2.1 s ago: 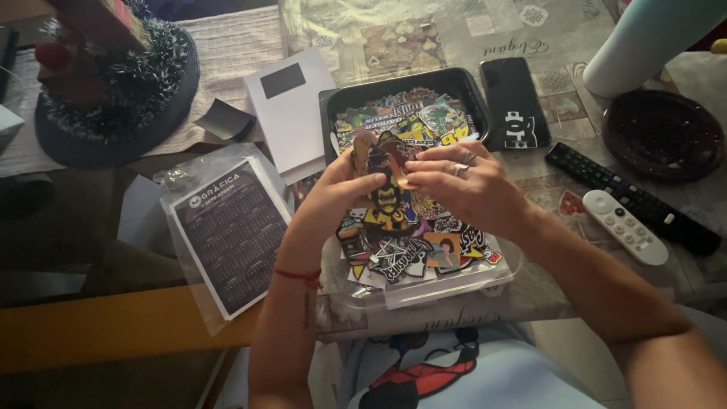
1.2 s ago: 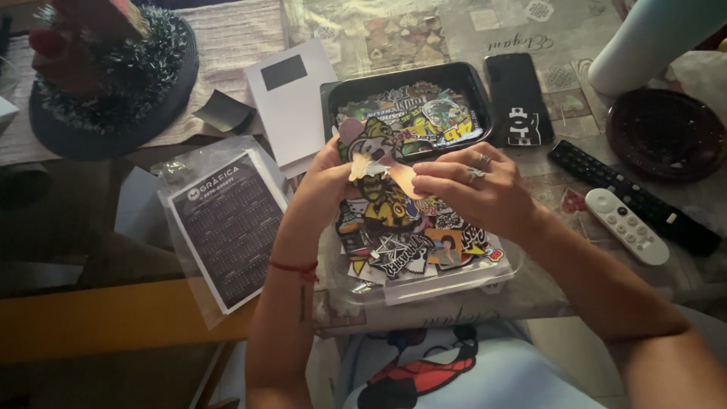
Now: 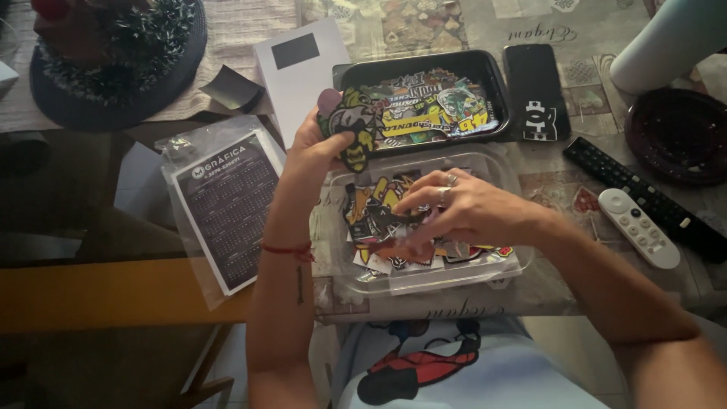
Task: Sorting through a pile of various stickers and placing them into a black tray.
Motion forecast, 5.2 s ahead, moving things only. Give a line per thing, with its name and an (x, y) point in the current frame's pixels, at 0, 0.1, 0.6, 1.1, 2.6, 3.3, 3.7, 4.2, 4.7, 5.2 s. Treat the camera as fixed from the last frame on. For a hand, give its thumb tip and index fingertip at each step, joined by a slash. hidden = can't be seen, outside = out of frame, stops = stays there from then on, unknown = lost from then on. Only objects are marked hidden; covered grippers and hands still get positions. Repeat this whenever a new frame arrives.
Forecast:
black and yellow sticker: (358, 150) (359, 150) (397, 173) (413, 173) (413, 239) (413, 239) hidden hidden hidden hidden
white grinning face sticker: (348, 119) (349, 120) (393, 141) (410, 147) (414, 160) (420, 170) (403, 241) stops
Red Bull logo sticker: hidden hidden hidden hidden hidden hidden (400, 145) (426, 176) (438, 219) (439, 238)
green turtle sticker: hidden hidden hidden hidden hidden (419, 189) (387, 153) (406, 182) (397, 163) (420, 191)
small round pink sticker: (328, 100) (331, 100) (379, 122) (395, 131) (391, 139) (390, 144) (357, 125) (386, 148) (368, 135) (400, 155)
left hand: (355, 136)/(349, 99) (356, 137)/(350, 101) (397, 160)/(398, 124) (408, 156)/(413, 129) (402, 154)/(408, 128) (401, 158)/(413, 134) (370, 139)/(380, 112) (393, 163)/(408, 137) (382, 148)/(394, 120) (411, 169)/(425, 141)
right hand: (424, 235)/(412, 247) (427, 227)/(414, 244) (447, 162)/(443, 138) (424, 186)/(414, 166) (428, 175)/(420, 155) (448, 163)/(434, 159) (418, 251)/(417, 229) (440, 163)/(446, 148) (439, 210)/(448, 202) (433, 179)/(435, 151)

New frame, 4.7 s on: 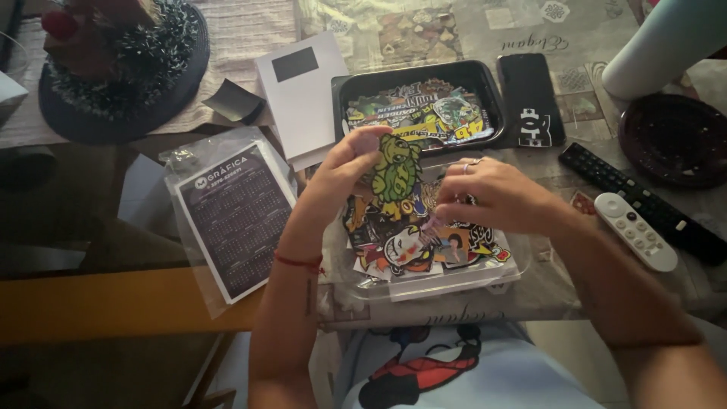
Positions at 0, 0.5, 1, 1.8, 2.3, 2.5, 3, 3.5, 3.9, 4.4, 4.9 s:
Red Bull logo sticker: (431, 223) (432, 243) stops
green turtle sticker: (394, 170) (417, 197) (428, 183) (465, 238) stops
small round pink sticker: (365, 143) (396, 162) (385, 153) (391, 158) (390, 158) (387, 157) (374, 196) (388, 211) stops
yellow bulldog sticker: hidden hidden (402, 185) (415, 189) (418, 187) (420, 184) (433, 176) (424, 179) (412, 173) (390, 166) (383, 197)
white grinning face sticker: hidden hidden hidden hidden hidden hidden hidden hidden (432, 175) (438, 162) (439, 160)
green turtle sticker: hidden hidden hidden (427, 175) (425, 170) (426, 169) (428, 158) (418, 160) (420, 154) (430, 137) (430, 136)
left hand: (379, 155)/(390, 129) (407, 176)/(421, 149) (399, 164)/(411, 139) (398, 167)/(416, 147) (400, 165)/(416, 145) (395, 170)/(411, 148) (361, 204)/(382, 192) (408, 191)/(397, 182) (407, 183)/(402, 187) (386, 175)/(390, 165) (365, 202)/(381, 189)
right hand: (436, 216)/(445, 208) (429, 185)/(430, 158) (454, 173)/(453, 165) (442, 177)/(445, 166) (437, 184)/(434, 157) (441, 185)/(429, 158) (455, 172)/(447, 142) (446, 176)/(440, 147) (443, 175)/(439, 148) (454, 161)/(451, 138) (455, 157)/(451, 135)

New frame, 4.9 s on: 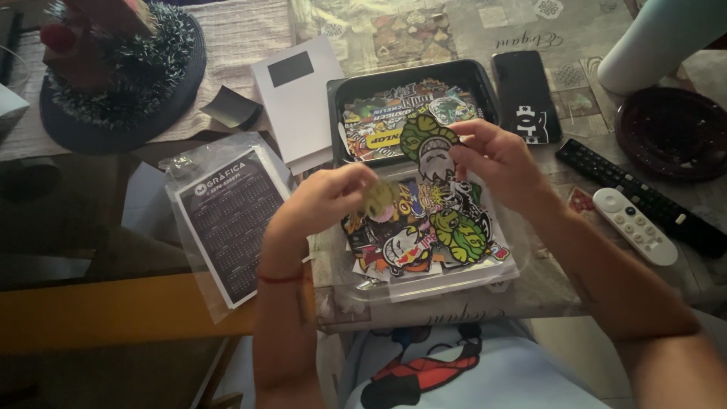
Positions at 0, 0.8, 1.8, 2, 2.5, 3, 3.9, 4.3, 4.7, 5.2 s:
yellow bulldog sticker: (378, 197) (364, 234) (364, 234) hidden hidden hidden hidden hidden hidden hidden
white grinning face sticker: (435, 158) (428, 172) (370, 212) (373, 216) stops
green turtle sticker: (425, 134) (418, 150) (425, 155) (419, 166) (409, 229) stops
Thrasher logo sticker: hidden hidden hidden hidden hidden hidden (399, 72) (395, 68) (395, 92) (395, 130)
red and brown cartoon sticker: hidden hidden hidden hidden hidden hidden hidden hidden (423, 52) (429, 103)
left hand: (361, 202)/(377, 188) (391, 188)/(386, 193) (356, 217)/(362, 208) (362, 215)/(361, 213) (356, 165)/(357, 160) (352, 169)/(360, 162) (355, 165)/(356, 156) (355, 166)/(356, 156) (356, 165)/(356, 155) (369, 160)/(370, 142)
right hand: (450, 154)/(445, 133) (445, 166)/(437, 141) (446, 163)/(438, 145) (445, 173)/(429, 155) (459, 156)/(449, 145) (439, 86)/(442, 73) (425, 71)/(422, 68) (417, 64)/(416, 60) (428, 35)/(426, 42) (440, 114)/(439, 103)

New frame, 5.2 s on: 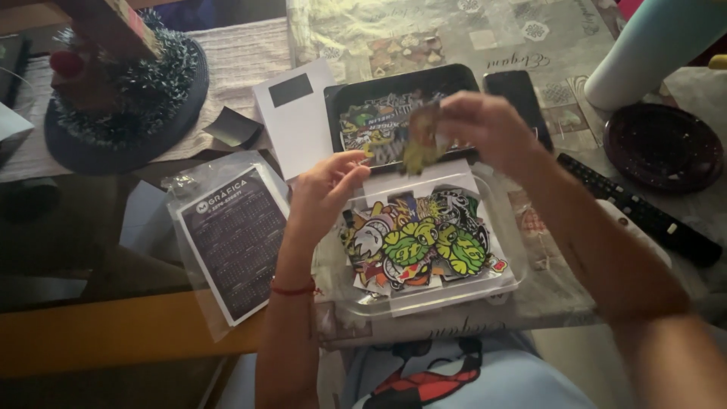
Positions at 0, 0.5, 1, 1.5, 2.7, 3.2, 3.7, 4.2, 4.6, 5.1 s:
Thrasher logo sticker: (393, 148) (387, 173) (348, 229) (356, 249) stops
yellow bulldog sticker: (418, 153) (428, 175) (434, 170) (421, 190) (390, 179) (376, 182) (386, 218) stops
yellow number 46 sticker: hidden hidden hidden hidden hidden (412, 148) (404, 171) (384, 183) (372, 225) (370, 263)
red and brown cartoon sticker: (425, 122) (439, 147) (445, 138) (430, 156) (426, 177) (449, 143) (438, 160) (419, 193) (426, 179) (424, 182)
left hand: (368, 176)/(369, 160) (361, 183)/(366, 176) (341, 192)/(353, 197) (361, 194)/(381, 193) (374, 183)/(377, 176) (361, 189)/(371, 182) (377, 186)/(379, 175) (369, 180)/(371, 169) (366, 206)/(377, 203) (375, 243)/(377, 238)
right hand: (435, 132)/(434, 122) (451, 155)/(451, 145) (457, 143)/(456, 135) (446, 169)/(443, 159) (442, 179)/(433, 181) (463, 147)/(454, 150) (452, 163)/(441, 164) (433, 194)/(421, 196) (442, 181)/(432, 180) (438, 181)/(429, 181)

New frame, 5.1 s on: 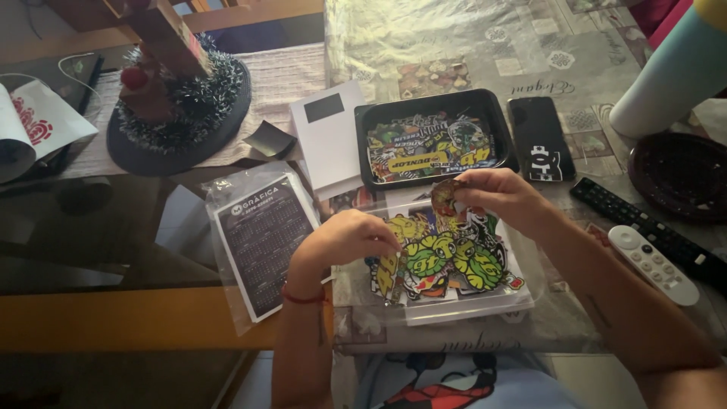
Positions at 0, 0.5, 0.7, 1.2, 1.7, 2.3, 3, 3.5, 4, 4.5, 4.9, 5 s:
red and brown cartoon sticker: (445, 197) (437, 195) (425, 208) (420, 199) (426, 200) (424, 203) (409, 217) (393, 230) stops
spiky yellow sun sticker: hidden hidden hidden hidden (437, 194) (433, 196) (451, 176) (445, 184) (434, 198) (432, 209) (435, 225) (436, 230)
left hand: (395, 253)/(398, 248) (413, 220)/(417, 201) (415, 216)/(413, 200) (403, 201)/(406, 198) (409, 200)/(409, 189) (410, 198)/(412, 181) (394, 209)/(393, 213) (382, 223)/(380, 215) (402, 195)/(404, 189) (376, 178)/(380, 180) (389, 195)/(390, 195) (391, 203)/(392, 202)
right hand: (459, 197)/(451, 196) (454, 200)/(444, 194) (441, 213)/(434, 204) (441, 204)/(431, 211) (453, 191)/(441, 208) (443, 200)/(433, 199) (469, 173)/(461, 171) (463, 182)/(454, 172) (446, 192)/(436, 182) (438, 203)/(429, 188) (438, 217)/(434, 200) (445, 209)/(440, 193)

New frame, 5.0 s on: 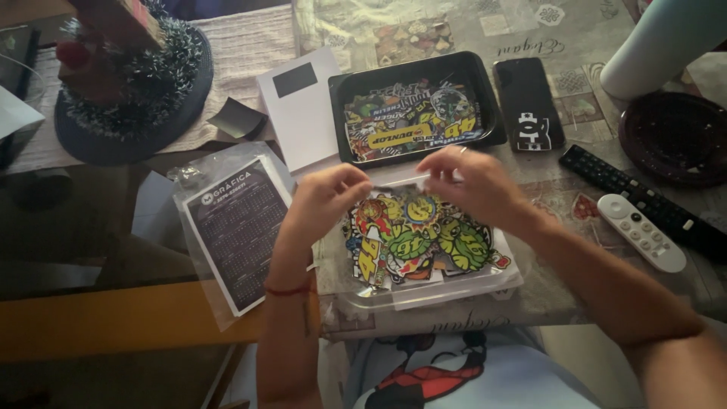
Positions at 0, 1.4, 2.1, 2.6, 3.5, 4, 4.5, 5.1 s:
bunch of assorted stickers: (363, 111) (364, 114) (361, 116) (359, 119) (367, 107) (361, 66) (401, 158) (415, 169)
left hand: (370, 186)/(371, 185) (365, 188)/(370, 176) (363, 190)/(368, 177) (366, 190)/(366, 179) (366, 190)/(365, 181) (367, 182)/(366, 179) (373, 173)/(382, 165) (372, 182)/(382, 182)
right hand: (427, 189)/(422, 172) (379, 134)/(372, 106) (366, 145)/(357, 98) (374, 141)/(362, 105) (385, 124)/(374, 103) (380, 63)/(371, 54) (418, 176)/(420, 162) (433, 182)/(430, 161)

